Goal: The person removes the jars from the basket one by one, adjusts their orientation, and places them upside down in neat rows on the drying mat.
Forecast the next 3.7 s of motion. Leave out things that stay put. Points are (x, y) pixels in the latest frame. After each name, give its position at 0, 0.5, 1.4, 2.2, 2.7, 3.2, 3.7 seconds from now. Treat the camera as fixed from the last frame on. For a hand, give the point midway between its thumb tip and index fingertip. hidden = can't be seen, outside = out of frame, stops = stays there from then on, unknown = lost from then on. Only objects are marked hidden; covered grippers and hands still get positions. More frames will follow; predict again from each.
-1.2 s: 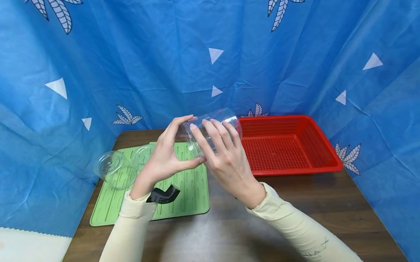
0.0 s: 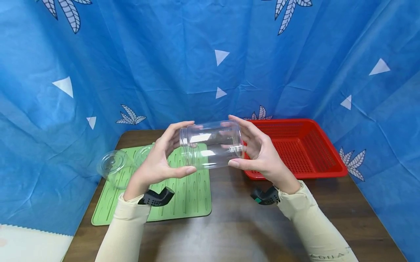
clear plastic jar: (211, 145) (211, 147) (208, 136) (196, 146) (191, 151) (187, 154) (185, 154)
left hand: (193, 145) (194, 147) (169, 159) (135, 193) (130, 204) stops
right hand: (229, 139) (229, 141) (216, 130) (196, 142) (190, 146) (184, 147) (180, 148)

